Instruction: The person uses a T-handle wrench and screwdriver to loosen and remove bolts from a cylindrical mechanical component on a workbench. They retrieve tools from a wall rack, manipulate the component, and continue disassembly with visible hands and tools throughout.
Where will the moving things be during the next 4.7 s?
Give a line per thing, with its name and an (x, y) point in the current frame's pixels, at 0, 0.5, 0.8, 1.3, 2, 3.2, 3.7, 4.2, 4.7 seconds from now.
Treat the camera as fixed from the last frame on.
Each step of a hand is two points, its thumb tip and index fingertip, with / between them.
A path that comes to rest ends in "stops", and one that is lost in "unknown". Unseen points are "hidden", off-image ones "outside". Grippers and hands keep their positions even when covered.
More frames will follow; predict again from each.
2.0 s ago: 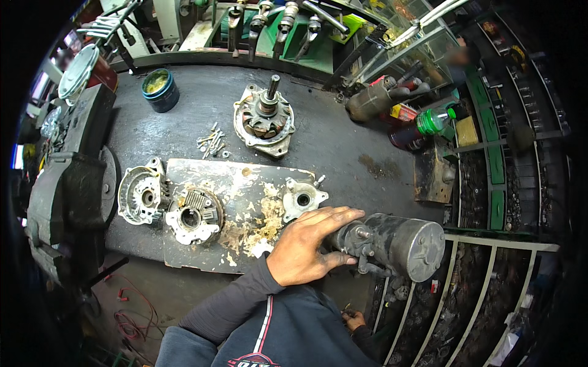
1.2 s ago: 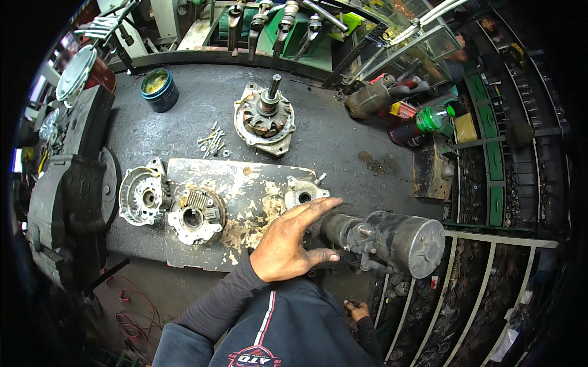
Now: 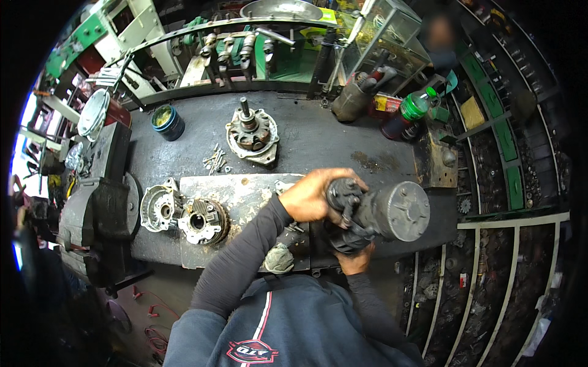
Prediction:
dark cylindrical starter motor: (375, 214) (368, 204) (354, 206) (359, 204) stops
left hand: (339, 224)/(364, 191) (335, 206)/(368, 170) (329, 204)/(353, 152) (301, 208)/(291, 162) (189, 196)/(187, 179) (313, 355)/(317, 350) outside/(359, 365) outside outside
right hand: (331, 247)/(355, 225) (319, 246)/(342, 226) (339, 250)/(361, 230) (385, 228)/(393, 217) (292, 306)/(276, 284) outside outside outside outside

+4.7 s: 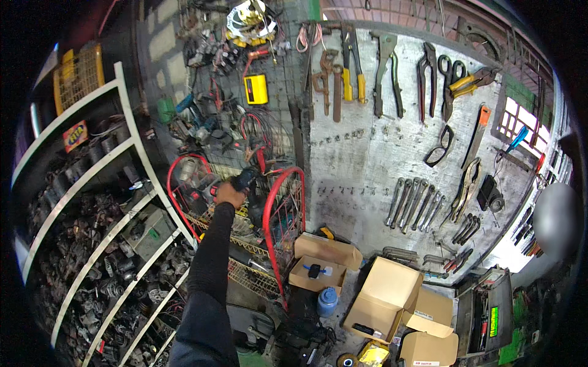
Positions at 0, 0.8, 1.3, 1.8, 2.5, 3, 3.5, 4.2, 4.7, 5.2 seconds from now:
left hand: (247, 189)/(233, 180) (235, 234)/(233, 236) (320, 297)/(318, 290) outside unknown

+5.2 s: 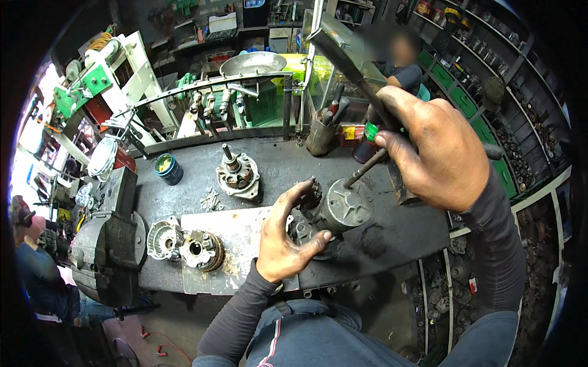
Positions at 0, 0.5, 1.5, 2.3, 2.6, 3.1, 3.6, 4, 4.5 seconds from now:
dark cylindrical starter motor: (333, 216) (346, 209) (343, 215) (344, 210) (335, 226) (328, 232) (335, 227) (330, 231) (321, 206)
three-way T-handle socket wrench: (395, 136) (393, 135) (385, 142) (379, 144) (377, 142) (396, 138) (381, 116) (394, 132) (397, 145)
left hand: (327, 235)/(308, 182) (364, 229)/(337, 166) (357, 232)/(337, 177) (362, 222)/(344, 168) (359, 181)/(357, 166) (364, 180)/(352, 169) (355, 178)/(357, 164) (369, 170)/(360, 149) (364, 176)/(356, 151)
right hand: (387, 143)/(375, 95) (387, 137)/(375, 96) (343, 158)/(369, 160) (359, 93)/(312, 112) (417, 109)/(368, 105) (390, 147)/(389, 115) (367, 95)/(335, 108) (408, 134)/(402, 115) (396, 83)/(348, 106)

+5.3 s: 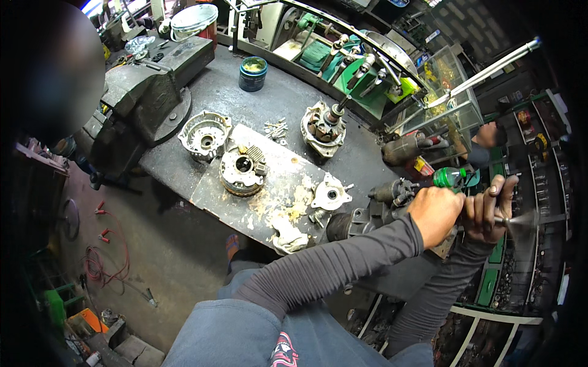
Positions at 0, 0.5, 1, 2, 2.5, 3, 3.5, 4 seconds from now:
dark cylindrical starter motor: (375, 216) (376, 213) (376, 214) (407, 230) (403, 233) (403, 226) (402, 226) (407, 231)
three-way T-handle socket wrench: (508, 223) (508, 204) (509, 200) (496, 247) (490, 244) (498, 250) (501, 252) (498, 245)
left hand: (452, 217)/(453, 207) (457, 212)/(454, 208) (449, 215)/(451, 205) (439, 210)/(441, 204) (441, 228)/(457, 213) (425, 247)/(445, 222) (423, 248)/(442, 224) (433, 248)/(443, 234)
right hand: (513, 183)/(495, 189) (502, 213)/(504, 197) (505, 177)/(488, 166) (511, 239)/(493, 238) (488, 245)/(487, 230) (488, 225)/(511, 214) (481, 254)/(482, 265) (517, 217)/(492, 206)

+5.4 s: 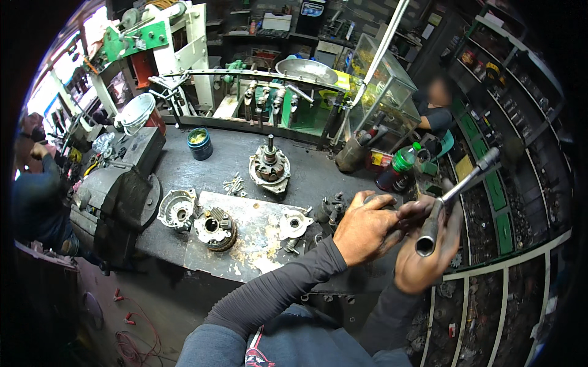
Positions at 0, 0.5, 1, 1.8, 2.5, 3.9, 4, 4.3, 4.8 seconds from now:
dark cylindrical starter motor: (345, 225) (341, 227) (343, 227) (347, 226) (351, 228) (353, 232) (353, 232) (355, 231) (362, 226)
three-way T-handle socket wrench: (439, 202) (441, 214) (443, 201) (445, 210) (441, 201) (446, 236) (446, 236) (446, 234) (484, 226)
left hand: (399, 235)/(398, 221) (397, 232)/(397, 219) (404, 233)/(400, 220) (398, 236)/(399, 218) (395, 236)/(401, 216) (382, 213)/(382, 203) (381, 215)/(382, 204) (388, 206)/(380, 191) (386, 242)/(388, 229)
right hand: (444, 207)/(444, 181) (425, 219)/(452, 202) (450, 198)/(439, 171) (467, 180)/(434, 193) (447, 170)/(412, 182) (452, 234)/(447, 203) (451, 244)/(453, 208) (479, 234)/(437, 233) (498, 203)/(477, 220)

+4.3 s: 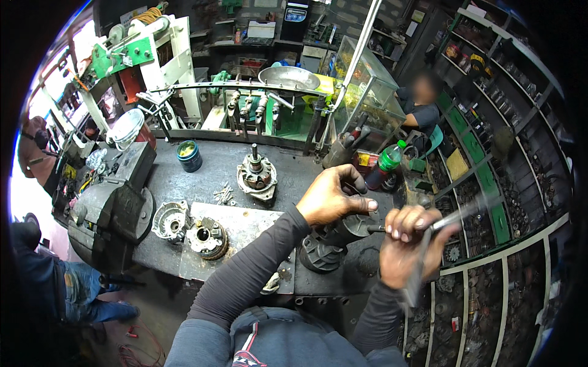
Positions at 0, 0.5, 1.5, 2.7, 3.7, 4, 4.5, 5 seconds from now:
dark cylindrical starter motor: (340, 232) (346, 227) (348, 227) (349, 222) (347, 220) (342, 227) stops
three-way T-handle socket wrench: (429, 229) (472, 218) hidden hidden hidden hidden hidden hidden
left hand: (371, 205)/(363, 192) (371, 242)/(373, 228) (351, 207)/(347, 199) (360, 224)/(369, 202) (365, 207)/(370, 194) (368, 212)/(360, 199) (370, 209)/(363, 198) (361, 208)/(363, 196)
right hand: (464, 226)/(419, 229) (486, 193)/(464, 212) (372, 226)/(377, 213) (375, 251)/(370, 237) (378, 245)/(378, 230) (376, 244)/(374, 220) (378, 236)/(378, 227) (386, 233)/(387, 217)

